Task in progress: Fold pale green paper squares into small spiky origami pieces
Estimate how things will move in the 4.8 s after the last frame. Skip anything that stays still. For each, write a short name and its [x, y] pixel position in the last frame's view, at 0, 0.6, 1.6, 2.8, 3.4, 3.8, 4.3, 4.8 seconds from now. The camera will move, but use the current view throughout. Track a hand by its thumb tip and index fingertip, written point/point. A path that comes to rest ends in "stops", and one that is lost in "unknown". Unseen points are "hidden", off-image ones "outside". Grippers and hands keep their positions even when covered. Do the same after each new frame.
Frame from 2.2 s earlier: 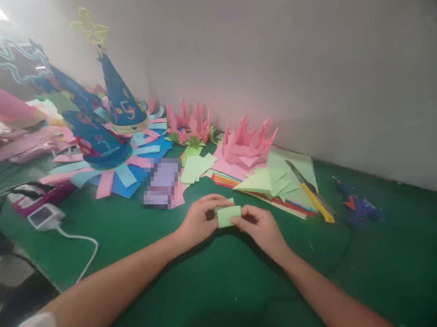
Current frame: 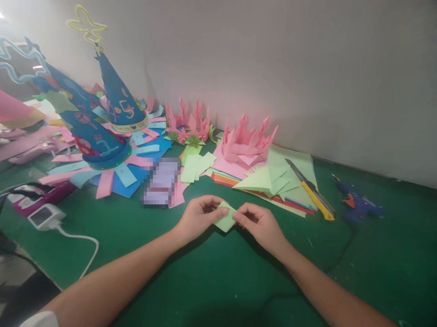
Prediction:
pale green folded paper square: [226, 217] [225, 222] [225, 217] [226, 216] [229, 204] [228, 205] [228, 205] [236, 198]
left hand: [229, 210]/[226, 207] [229, 208]/[225, 210] [225, 201]/[218, 207] [221, 204]/[218, 208] [236, 213]/[225, 212] [237, 220]/[225, 203] [230, 218]/[224, 200] [220, 205]/[215, 193]
right hand: [233, 213]/[239, 223] [233, 214]/[236, 223] [230, 219]/[235, 233] [226, 223]/[232, 240] [228, 218]/[231, 231] [236, 209]/[239, 223] [232, 214]/[239, 224] [241, 206]/[246, 216]

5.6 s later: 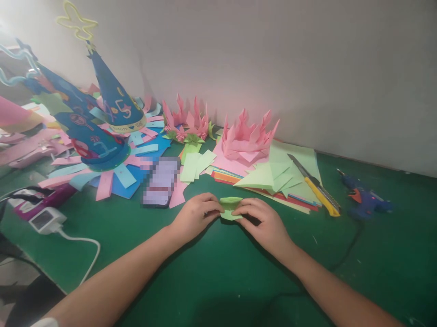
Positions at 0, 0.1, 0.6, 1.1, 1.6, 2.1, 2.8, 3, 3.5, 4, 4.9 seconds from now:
left hand: [219, 211]/[225, 215] [221, 211]/[225, 214] [224, 211]/[223, 215] [221, 211]/[221, 212] [221, 209]/[223, 212] [220, 209]/[223, 213] [221, 211]/[223, 213] [221, 211]/[221, 214] [221, 211]/[220, 216] [221, 212]/[220, 215] [221, 219]/[229, 224]
right hand: [237, 215]/[233, 217] [236, 216]/[231, 218] [237, 213]/[236, 219] [238, 213]/[241, 213] [238, 214]/[233, 216] [237, 218]/[232, 219] [236, 219]/[231, 221] [237, 218]/[233, 220] [237, 219]/[231, 219] [244, 220]/[234, 223] [244, 220]/[234, 225]

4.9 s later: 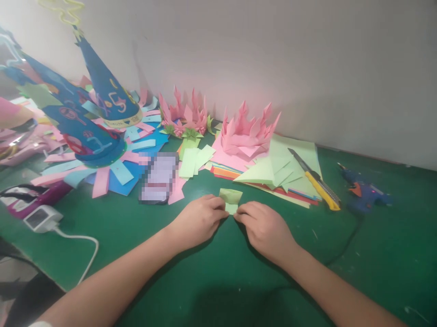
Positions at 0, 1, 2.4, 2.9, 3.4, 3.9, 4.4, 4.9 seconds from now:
pale green folded paper square: [231, 202] [231, 205] [232, 208] [232, 210] [231, 212] stops
left hand: [221, 214]/[229, 219] [227, 217]/[231, 219] [225, 212]/[228, 208] [225, 212]/[234, 205] [227, 214]/[220, 208] [227, 214]/[222, 214] [227, 214]/[227, 204] [226, 214]/[221, 205]
right hand: [244, 215]/[234, 220] [242, 204]/[231, 198] [240, 200]/[238, 199] [237, 199]/[234, 198] [238, 205]/[231, 206] [234, 207]/[230, 206] [237, 200]/[233, 202] [235, 211]/[229, 210]

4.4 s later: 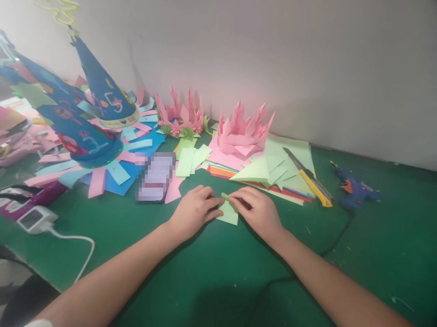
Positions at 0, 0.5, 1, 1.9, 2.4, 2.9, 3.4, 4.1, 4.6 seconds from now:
left hand: [224, 212]/[224, 202] [223, 212]/[217, 203] [225, 211]/[223, 210] [225, 210]/[225, 211] [224, 209]/[225, 211] [222, 208]/[229, 206] [223, 211]/[223, 204] [226, 217]/[227, 206] [230, 213]/[224, 190]
right hand: [233, 198]/[229, 200] [231, 208]/[226, 208] [230, 211]/[227, 213] [232, 214]/[228, 216] [238, 213]/[235, 219] [239, 208]/[234, 211] [240, 208]/[239, 211] [236, 207]/[233, 204] [233, 206]/[235, 198]

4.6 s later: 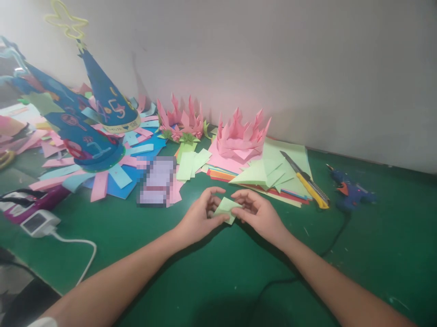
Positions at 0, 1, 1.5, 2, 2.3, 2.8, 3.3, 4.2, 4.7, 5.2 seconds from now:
pale green folded paper square: [227, 210] [228, 225] [227, 234] [223, 219] [225, 218] [229, 206] [227, 210] [225, 210] [227, 215] [229, 217]
left hand: [229, 216]/[224, 193] [232, 213]/[226, 217] [231, 215]/[225, 225] [222, 201]/[211, 211] [225, 203]/[219, 214] [225, 207]/[223, 192] [224, 215]/[225, 203] [220, 203]/[214, 191] [222, 208]/[221, 198] [223, 210]/[222, 198]
right hand: [232, 208]/[234, 201] [225, 221]/[241, 231] [226, 221]/[243, 238] [234, 217]/[239, 204] [227, 222]/[224, 213] [243, 204]/[237, 191] [238, 210]/[230, 195] [237, 210]/[231, 206] [233, 208]/[232, 208] [233, 208]/[233, 210]

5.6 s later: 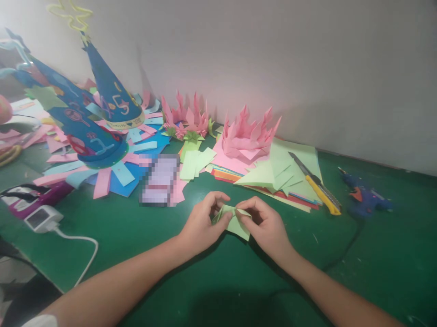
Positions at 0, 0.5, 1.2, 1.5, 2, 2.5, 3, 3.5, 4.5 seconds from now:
right hand: [238, 211]/[238, 214] [239, 212]/[239, 215] [239, 213]/[237, 214] [238, 213]/[237, 213] [239, 212]/[237, 212] [239, 211]/[238, 211] [246, 215]/[242, 216] stops

